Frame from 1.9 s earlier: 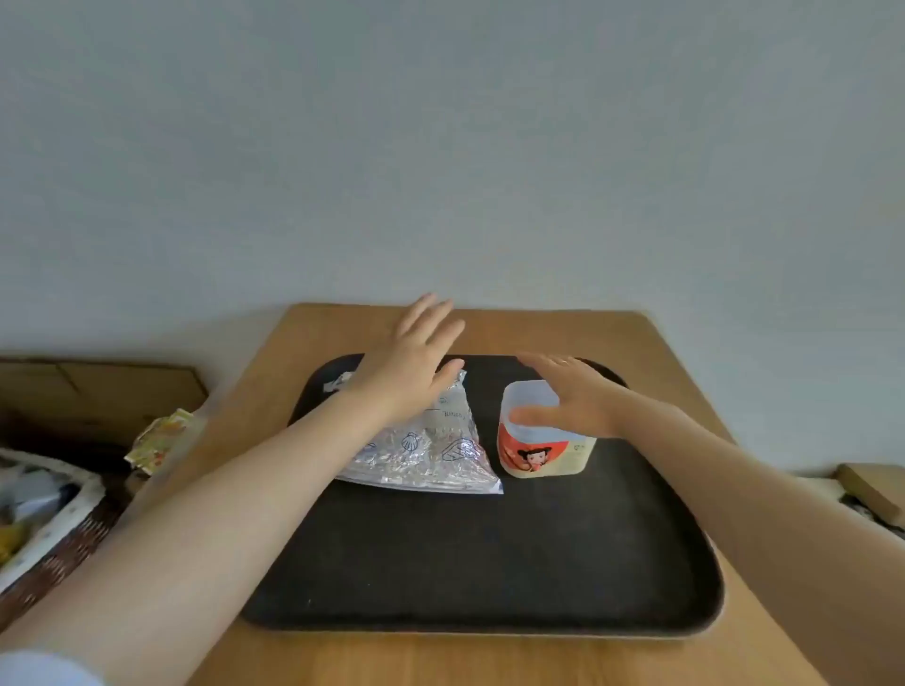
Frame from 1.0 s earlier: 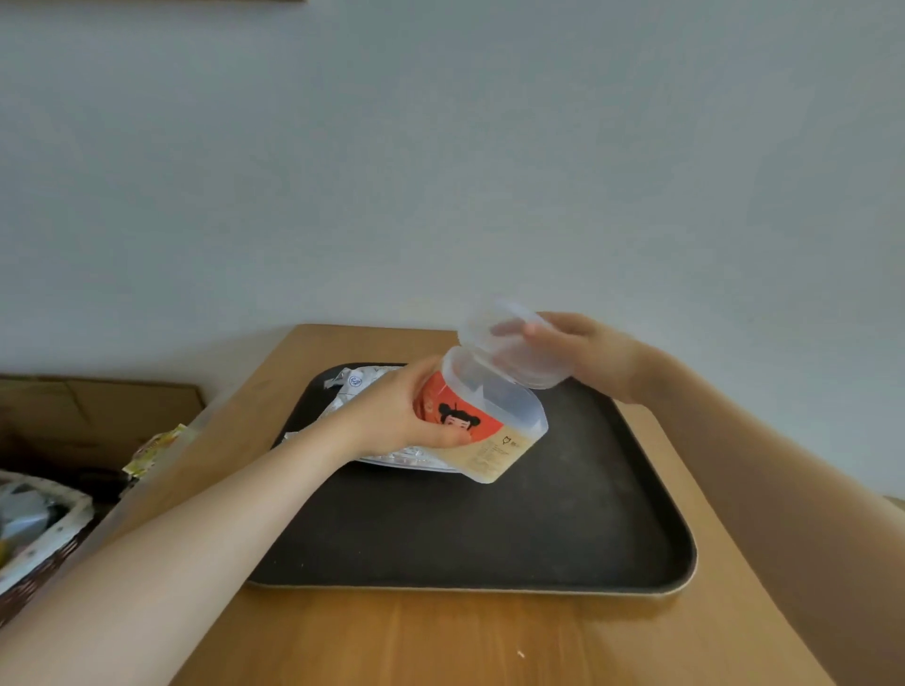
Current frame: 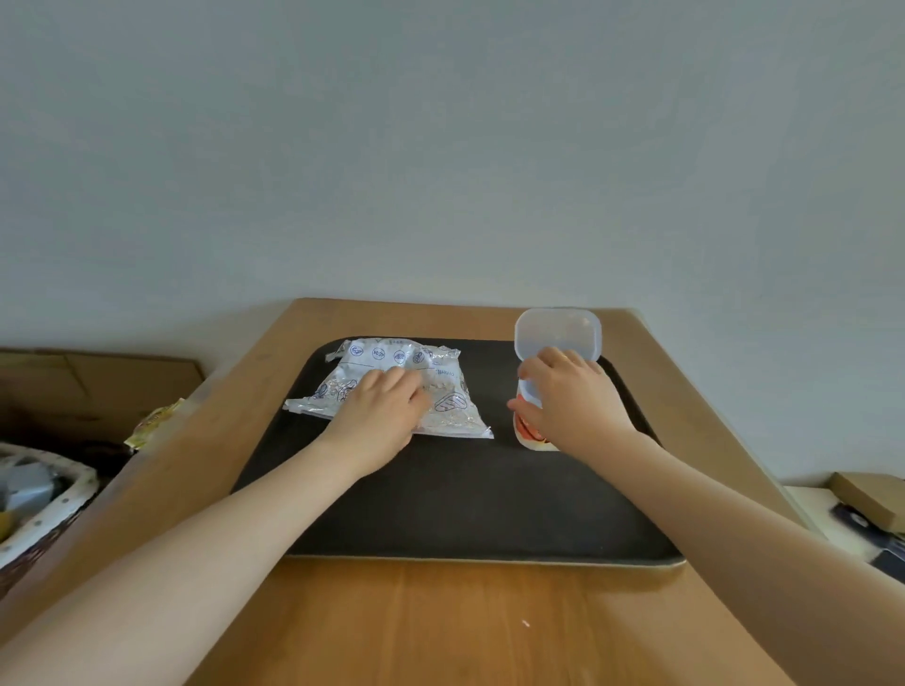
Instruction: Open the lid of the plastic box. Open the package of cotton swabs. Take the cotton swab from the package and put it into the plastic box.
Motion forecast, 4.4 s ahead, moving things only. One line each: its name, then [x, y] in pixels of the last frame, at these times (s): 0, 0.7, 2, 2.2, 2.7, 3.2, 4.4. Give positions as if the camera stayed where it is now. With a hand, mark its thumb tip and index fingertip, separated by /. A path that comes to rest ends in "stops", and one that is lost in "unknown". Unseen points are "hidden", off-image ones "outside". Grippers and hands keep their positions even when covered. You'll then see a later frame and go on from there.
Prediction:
plastic box with hinged lid and red label: [549, 410] [567, 404] stops
plastic zip bag of cotton swabs: [392, 386] [392, 378] [376, 387] [380, 388] [397, 390] [410, 377] [380, 379]
left hand: [396, 443]/[411, 414] [331, 393]/[329, 383] [295, 393]/[298, 394] [319, 386]/[315, 365] [351, 374]/[353, 370] [380, 416]/[373, 325] [358, 391]/[344, 319]
right hand: [512, 389]/[519, 371] [490, 368]/[483, 364] [492, 349]/[488, 356] [487, 359]/[494, 362] [488, 370]/[494, 375] [495, 382]/[500, 384] [430, 418]/[405, 395]

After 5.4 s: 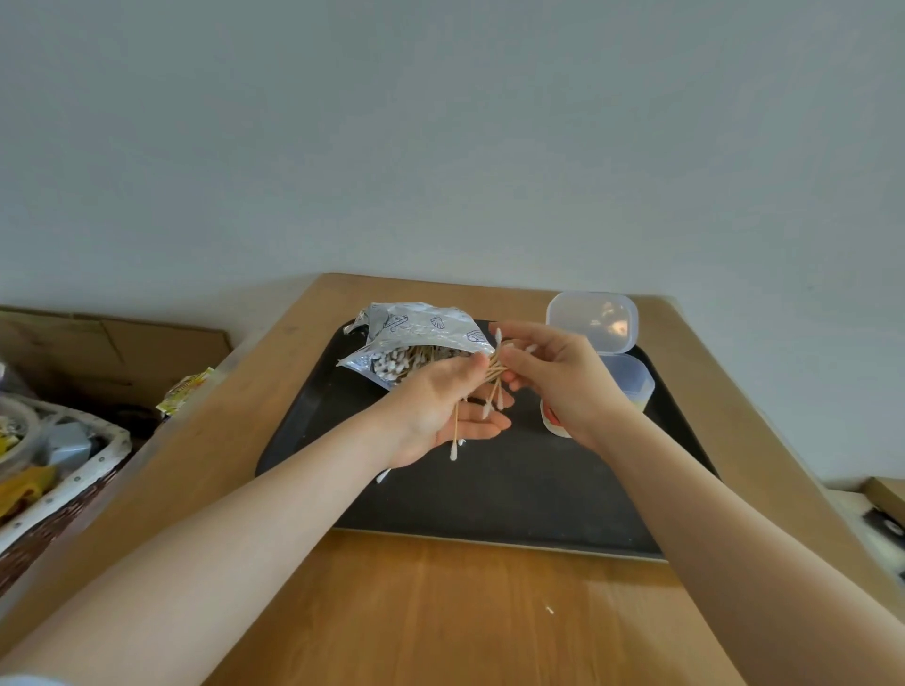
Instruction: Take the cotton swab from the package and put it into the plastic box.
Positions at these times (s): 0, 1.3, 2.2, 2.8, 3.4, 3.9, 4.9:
plastic box with hinged lid and red label: [611, 389] [611, 389] [611, 389] [611, 389] [589, 385] [586, 377] [586, 377]
bunch of cotton swabs: [489, 376] [510, 353] [563, 362] [569, 347] [585, 366] [597, 380] [597, 380]
left hand: [492, 348]/[512, 381] [526, 366]/[527, 380] [569, 388]/[574, 404] [580, 379]/[577, 361] [573, 386]/[545, 379] [529, 359]/[525, 332] [377, 340]/[425, 297]
right hand: [501, 352]/[488, 333] [539, 345]/[536, 352] [591, 322]/[550, 341] [570, 344]/[559, 323] [608, 368]/[608, 384] [591, 377]/[584, 364] [426, 375]/[406, 355]

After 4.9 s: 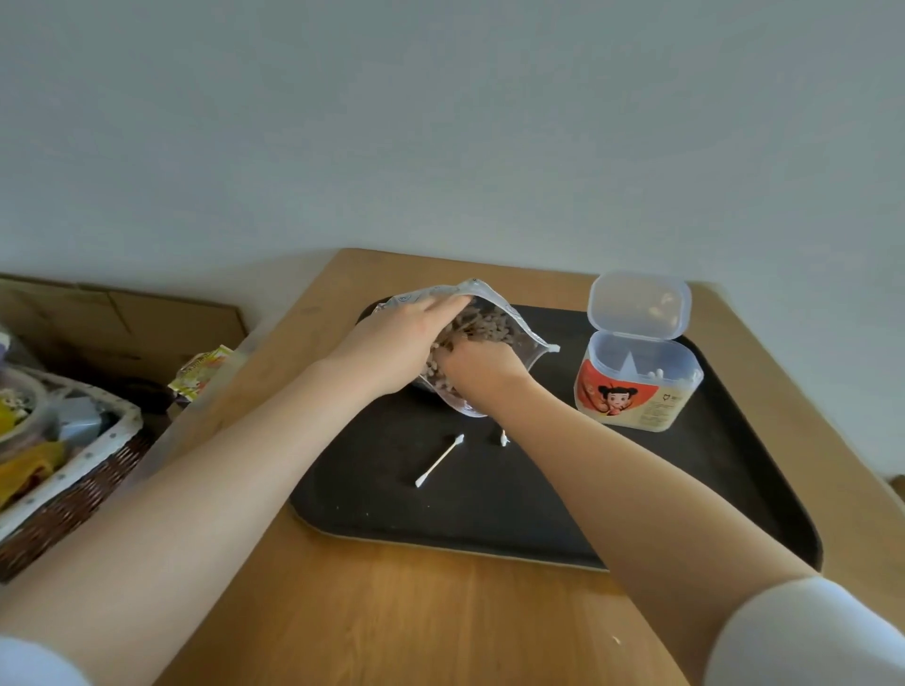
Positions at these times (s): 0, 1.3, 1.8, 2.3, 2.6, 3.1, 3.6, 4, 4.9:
plastic box with hinged lid and red label: [636, 383] [636, 383] [636, 383] [636, 383] [636, 383] [636, 383] [643, 371] [660, 382] [640, 375]
plastic zip bag of cotton swabs: [464, 337] [502, 341] [502, 341] [502, 341] [502, 341] [502, 341] [502, 341] [502, 341] [511, 350]
bunch of cotton swabs: hidden [581, 342] [572, 358] [555, 346] [567, 336] [651, 307] [660, 366] [643, 398] [662, 385]
left hand: [415, 329]/[469, 281] [590, 369]/[577, 397] [570, 387]/[574, 399] [520, 275]/[565, 339] [564, 302]/[577, 328] [619, 296]/[616, 321] [603, 387]/[608, 365] [613, 392]/[639, 349] [466, 372]/[472, 379]
right hand: [463, 367]/[440, 343] [567, 343]/[581, 347] [544, 352]/[562, 372] [567, 316]/[574, 336] [576, 316]/[587, 330] [673, 296]/[670, 301] [688, 351]/[689, 353] [680, 412]/[668, 409] [605, 366]/[615, 362]

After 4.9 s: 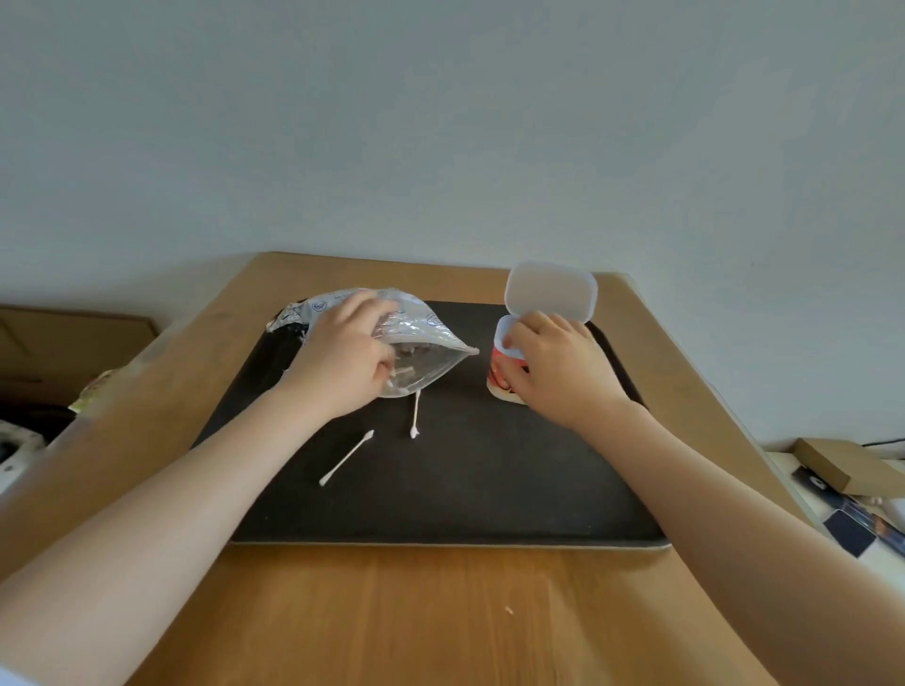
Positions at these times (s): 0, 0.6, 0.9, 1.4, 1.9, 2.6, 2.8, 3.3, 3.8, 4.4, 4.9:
plastic zip bag of cotton swabs: [385, 339] [392, 343] [393, 338] [409, 343] [383, 335] stops
bunch of cotton swabs: hidden hidden hidden [472, 362] [499, 324] [490, 321] [476, 323] [459, 323] [453, 320] [500, 361] [487, 349]
left hand: [372, 369]/[378, 375] [382, 324]/[427, 296] [375, 326]/[423, 286] [408, 311]/[438, 311] [502, 339]/[501, 296] [504, 303]/[515, 319] [493, 309]/[506, 328] [464, 291]/[480, 298] [451, 272]/[465, 313] [514, 361]/[506, 383] [460, 293]/[486, 327]
right hand: [500, 353]/[513, 349] [394, 392]/[375, 350] [399, 383]/[367, 351] [482, 358]/[475, 348] [498, 327]/[492, 330] [499, 312]/[484, 324] [479, 353]/[470, 332] [514, 298]/[484, 285] [523, 313]/[466, 323] [493, 303]/[467, 302] [497, 308]/[505, 345]

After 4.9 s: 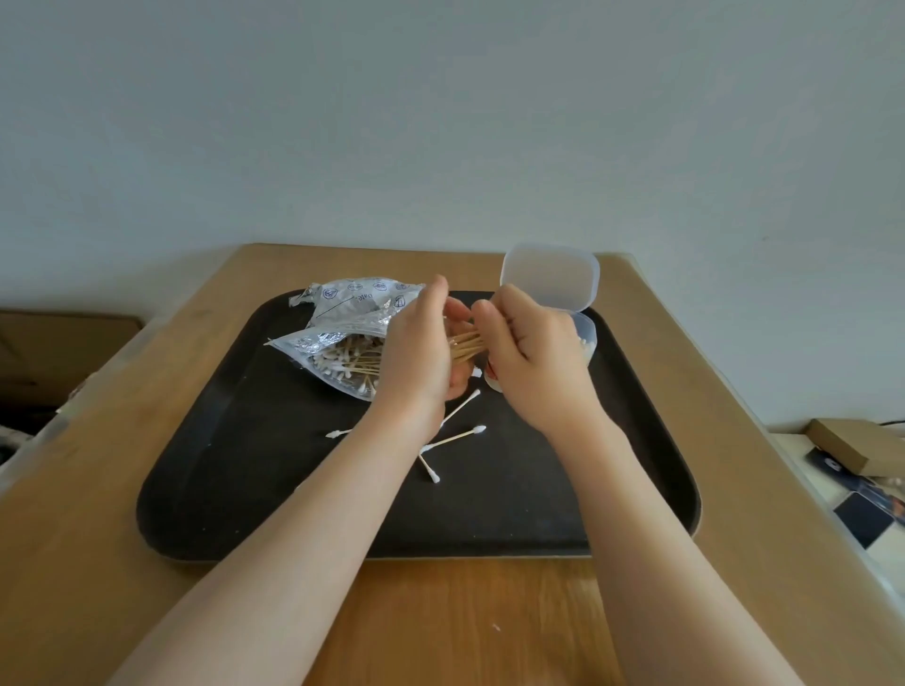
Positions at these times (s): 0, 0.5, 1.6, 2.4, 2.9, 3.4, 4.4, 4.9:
plastic box with hinged lid and red label: [546, 349] [543, 355] [524, 363] [545, 358] stops
plastic zip bag of cotton swabs: [353, 334] [353, 334] [353, 334] [368, 336] [378, 335] [364, 329] stops
bunch of cotton swabs: [470, 344] [589, 282] hidden [575, 351] stops
bunch of cotton swabs: hidden hidden hidden hidden [393, 367] [440, 386] [458, 360] [445, 338]
left hand: [440, 283]/[470, 319] [518, 376]/[518, 345] [413, 354]/[421, 357] [334, 340]/[361, 275] [315, 343]/[351, 269] [453, 409]/[465, 348] [449, 384]/[429, 414] [438, 342]/[458, 363]
right hand: [479, 298]/[489, 340] [595, 250]/[611, 272] [518, 344]/[520, 351] [383, 378]/[379, 354] [422, 375]/[407, 367] [460, 393]/[441, 383] [467, 330]/[457, 356] [445, 351]/[448, 349]

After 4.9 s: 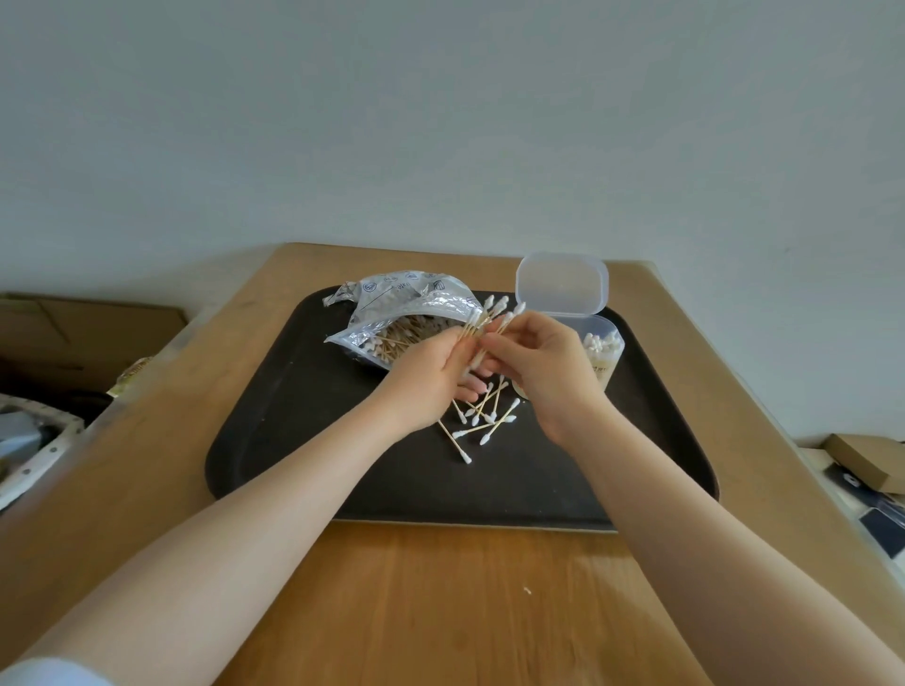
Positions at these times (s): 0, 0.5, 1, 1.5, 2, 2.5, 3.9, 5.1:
plastic box with hinged lid and red label: [575, 352] [575, 352] [575, 352] [575, 352] [568, 358] [558, 361] [549, 362] [569, 368]
bunch of cotton swabs: [484, 328] [498, 354] [487, 365] [510, 347] [611, 289] [577, 362] hidden [599, 352]
small bunch of loose cotton swabs: [477, 417] [477, 417] [477, 417] [477, 417] [477, 417] [477, 417] [477, 417] [416, 421]
left hand: [478, 331]/[493, 352] [506, 376]/[496, 399] [478, 308]/[502, 371] [459, 282]/[495, 333] [547, 373]/[542, 355] [536, 387]/[533, 377] [450, 347]/[455, 345] [397, 423]/[396, 395]
right hand: [483, 339]/[487, 337] [501, 296]/[468, 311] [492, 313]/[503, 342] [518, 307]/[531, 345] [611, 259]/[620, 277] [571, 337]/[587, 359] [527, 353]/[527, 357] [461, 419]/[445, 406]

